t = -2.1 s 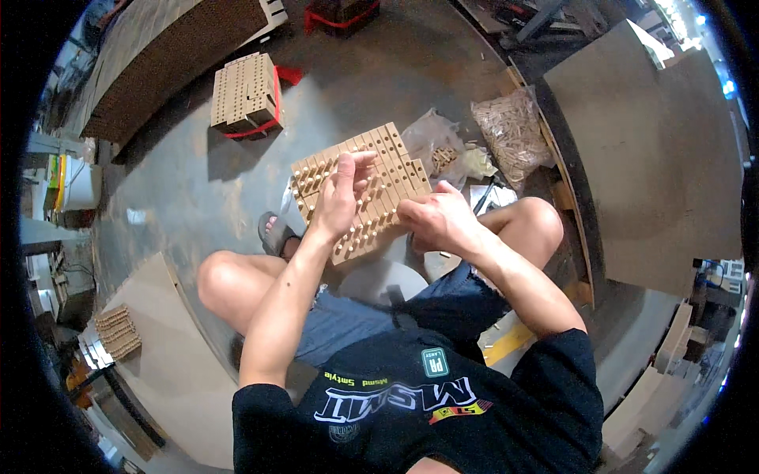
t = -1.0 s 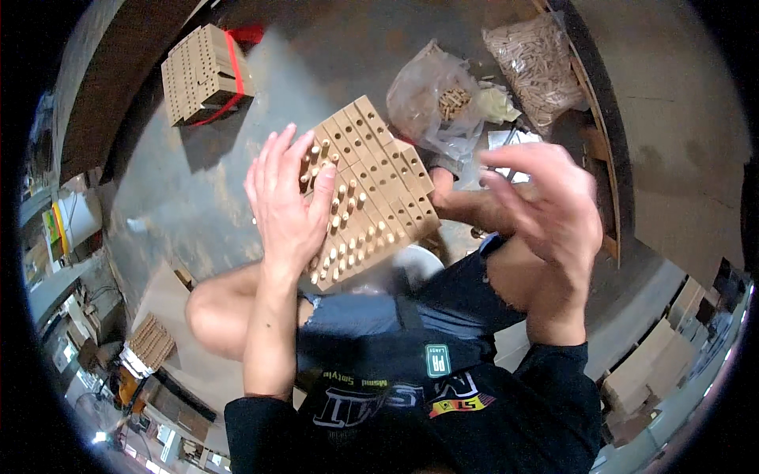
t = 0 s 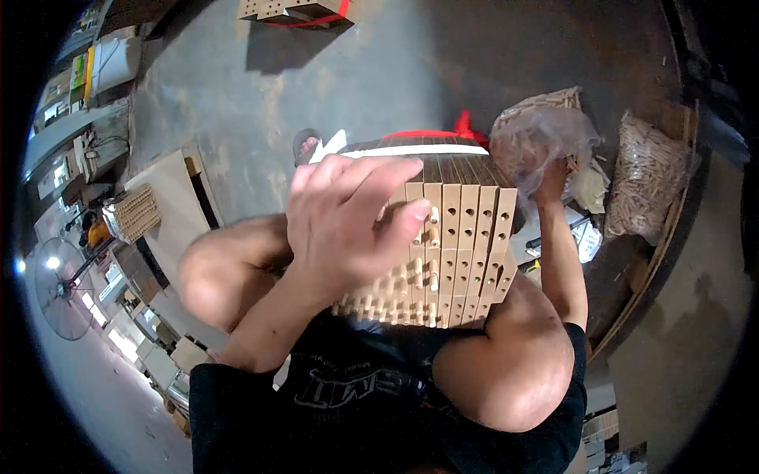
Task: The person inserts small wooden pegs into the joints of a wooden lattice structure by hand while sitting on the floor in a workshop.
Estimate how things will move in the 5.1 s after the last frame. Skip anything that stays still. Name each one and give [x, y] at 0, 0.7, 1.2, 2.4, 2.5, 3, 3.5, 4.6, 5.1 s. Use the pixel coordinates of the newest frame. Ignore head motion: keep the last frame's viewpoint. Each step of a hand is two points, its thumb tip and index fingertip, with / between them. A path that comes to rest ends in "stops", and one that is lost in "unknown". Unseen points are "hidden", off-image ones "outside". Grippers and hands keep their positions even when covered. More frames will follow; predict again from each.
handful of small wooden pegs: hidden [624, 218] hidden [447, 266] [446, 267] [366, 214] [386, 218] [419, 215] [406, 218]
small wooden peg: hidden hidden hidden hidden [471, 252] [478, 202] [454, 194] hidden hidden
left hand: [420, 205]/[410, 168] [410, 181]/[416, 145] [426, 247]/[494, 259] [459, 229]/[475, 244] [459, 228]/[473, 245] [345, 163]/[381, 169] [382, 179]/[402, 187] [423, 172]/[438, 175] [412, 174]/[425, 177]
right hand: [534, 152]/[545, 137] [650, 199]/[643, 196] [436, 306]/[434, 281] [468, 257]/[479, 232] [487, 252]/[494, 227] [483, 208]/[488, 186] [463, 216]/[470, 179] [469, 240]/[462, 227] [467, 229]/[471, 220]

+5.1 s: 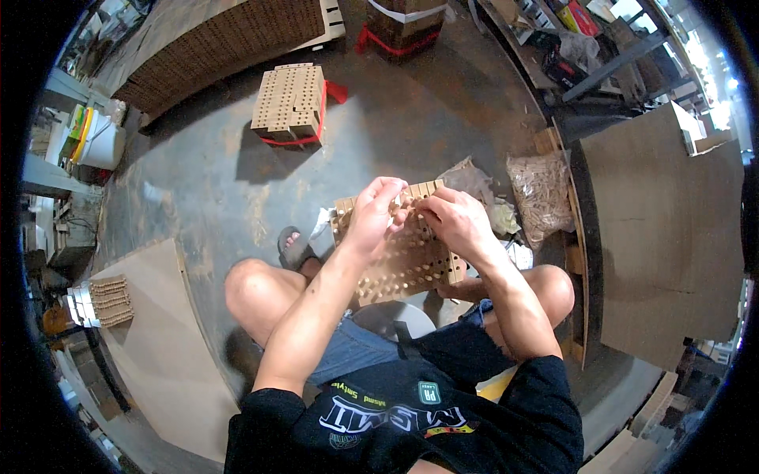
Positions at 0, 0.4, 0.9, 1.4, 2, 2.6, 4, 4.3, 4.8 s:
small wooden peg: hidden hidden hidden hidden hidden hidden [439, 186] [436, 189] [426, 199]
left hand: [397, 179]/[402, 183] [392, 180]/[398, 184] [403, 198]/[412, 205] [397, 190]/[399, 195] [396, 192]/[401, 197] [393, 194]/[399, 198] [405, 193]/[405, 200] stops
right hand: [428, 212]/[428, 207] [425, 209]/[422, 204] [412, 227]/[412, 215] [442, 188]/[439, 181] [430, 195]/[433, 189] [433, 192]/[432, 183] [449, 182]/[449, 173] [444, 186]/[443, 179] [435, 196]/[432, 192]

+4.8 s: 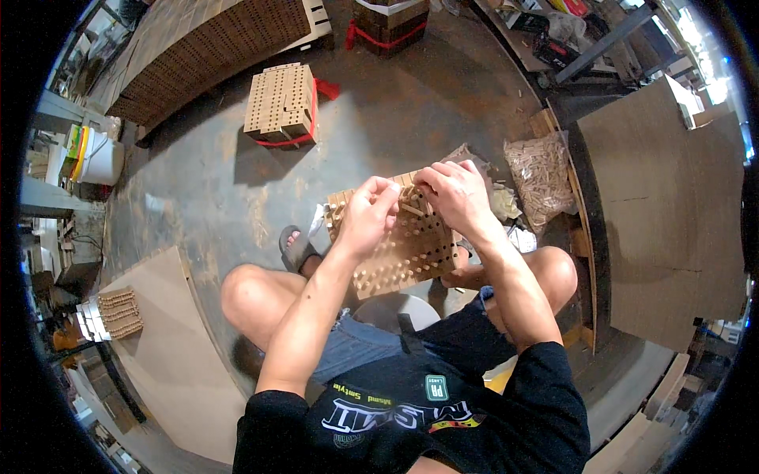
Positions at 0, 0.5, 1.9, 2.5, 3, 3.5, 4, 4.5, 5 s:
left hand: [397, 184]/[397, 191] [391, 184]/[391, 189] [398, 189]/[395, 192] [390, 184]/[406, 192] [382, 175]/[400, 187] [380, 176]/[395, 187] [390, 180]/[399, 187] stops
right hand: [427, 184]/[424, 180] [425, 205]/[429, 194] [429, 190]/[424, 182] [401, 232]/[401, 205] [430, 179]/[428, 165] [444, 172]/[442, 165] [438, 173]/[438, 169] [442, 179]/[441, 176] [431, 177]/[426, 166]

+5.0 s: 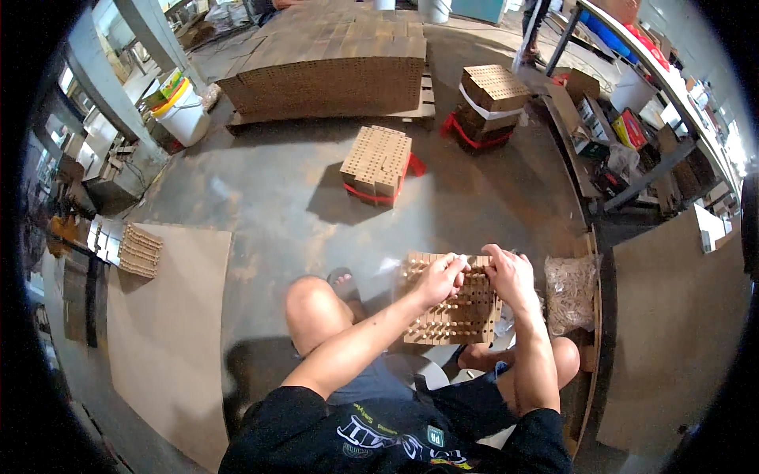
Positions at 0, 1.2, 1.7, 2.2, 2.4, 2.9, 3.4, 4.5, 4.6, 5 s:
left hand: [464, 258]/[469, 268] [460, 249]/[470, 262] [464, 250]/[473, 263] [461, 251]/[470, 263] [459, 254]/[471, 269] [463, 256]/[475, 268] [461, 254]/[470, 267] [471, 254]/[484, 271] stops
right hand: [491, 265]/[491, 255] [505, 270]/[505, 264] [491, 277]/[492, 273] [491, 273]/[494, 269] [481, 281]/[485, 267] [460, 290]/[466, 279] [512, 264]/[514, 256] [472, 292]/[470, 278] [471, 293]/[472, 280] [474, 289]/[477, 280]

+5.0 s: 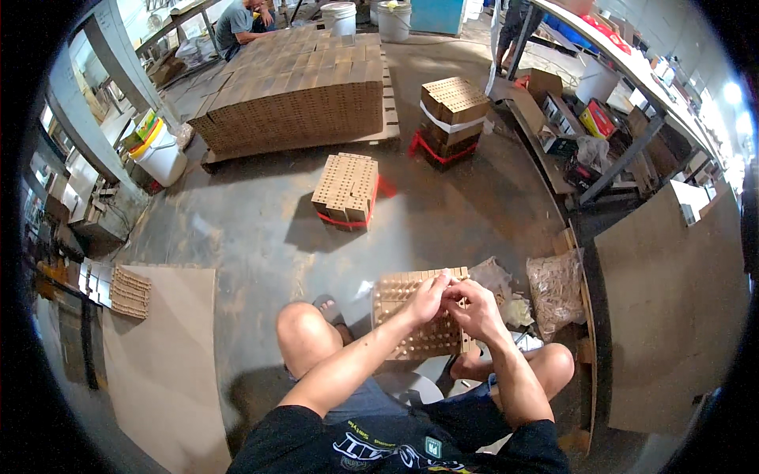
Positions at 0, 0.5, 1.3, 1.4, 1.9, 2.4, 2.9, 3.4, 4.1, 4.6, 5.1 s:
small wooden peg: hidden hidden hidden hidden hidden hidden hidden hidden [453, 286] [473, 299] [462, 301]
left hand: [447, 271]/[461, 285] [446, 275]/[453, 279] [428, 269]/[435, 275] [428, 272]/[436, 277] [441, 271]/[444, 280] [440, 273]/[459, 286] [441, 275]/[456, 285] [444, 277]/[458, 288] [444, 275]/[456, 282] [432, 265]/[444, 274] [434, 264]/[445, 275]
right hand: [447, 302]/[448, 292] [450, 294]/[452, 288] [479, 283]/[479, 277] [475, 283]/[477, 279] [472, 283]/[475, 279] [439, 309]/[441, 292] [440, 305]/[441, 295] [442, 306]/[444, 295] [463, 287]/[462, 281] [480, 295]/[481, 289] [469, 300]/[469, 295]

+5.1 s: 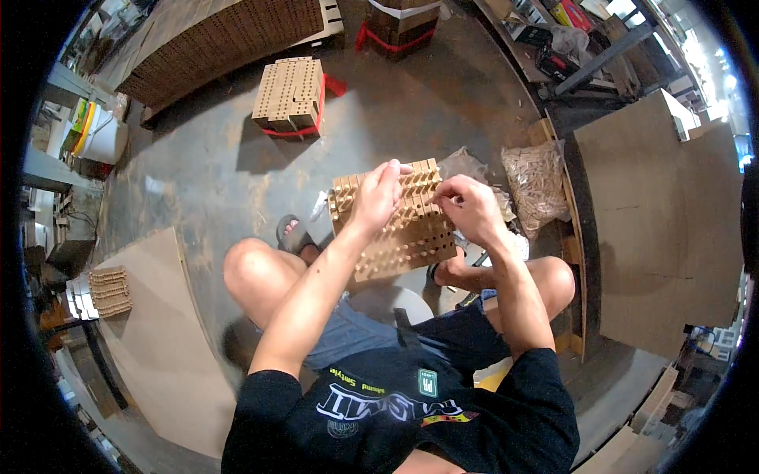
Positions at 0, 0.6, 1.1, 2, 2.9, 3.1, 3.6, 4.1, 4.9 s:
small wooden peg: [432, 200] [412, 203] hidden hidden hidden hidden hidden hidden hidden
left hand: [392, 160]/[408, 171] [385, 160]/[413, 175] [385, 158]/[411, 165] [374, 152]/[404, 165] [399, 163]/[435, 177] [392, 164]/[427, 172] [363, 149]/[395, 159] [372, 150]/[403, 163] [371, 153]/[406, 167]
right hand: [441, 199]/[440, 193] [424, 205]/[418, 196] [424, 197]/[425, 191] [450, 192]/[450, 182] [426, 203]/[427, 185] [410, 213]/[412, 199] [443, 193]/[443, 184] [440, 201]/[442, 195] [427, 208]/[425, 195]

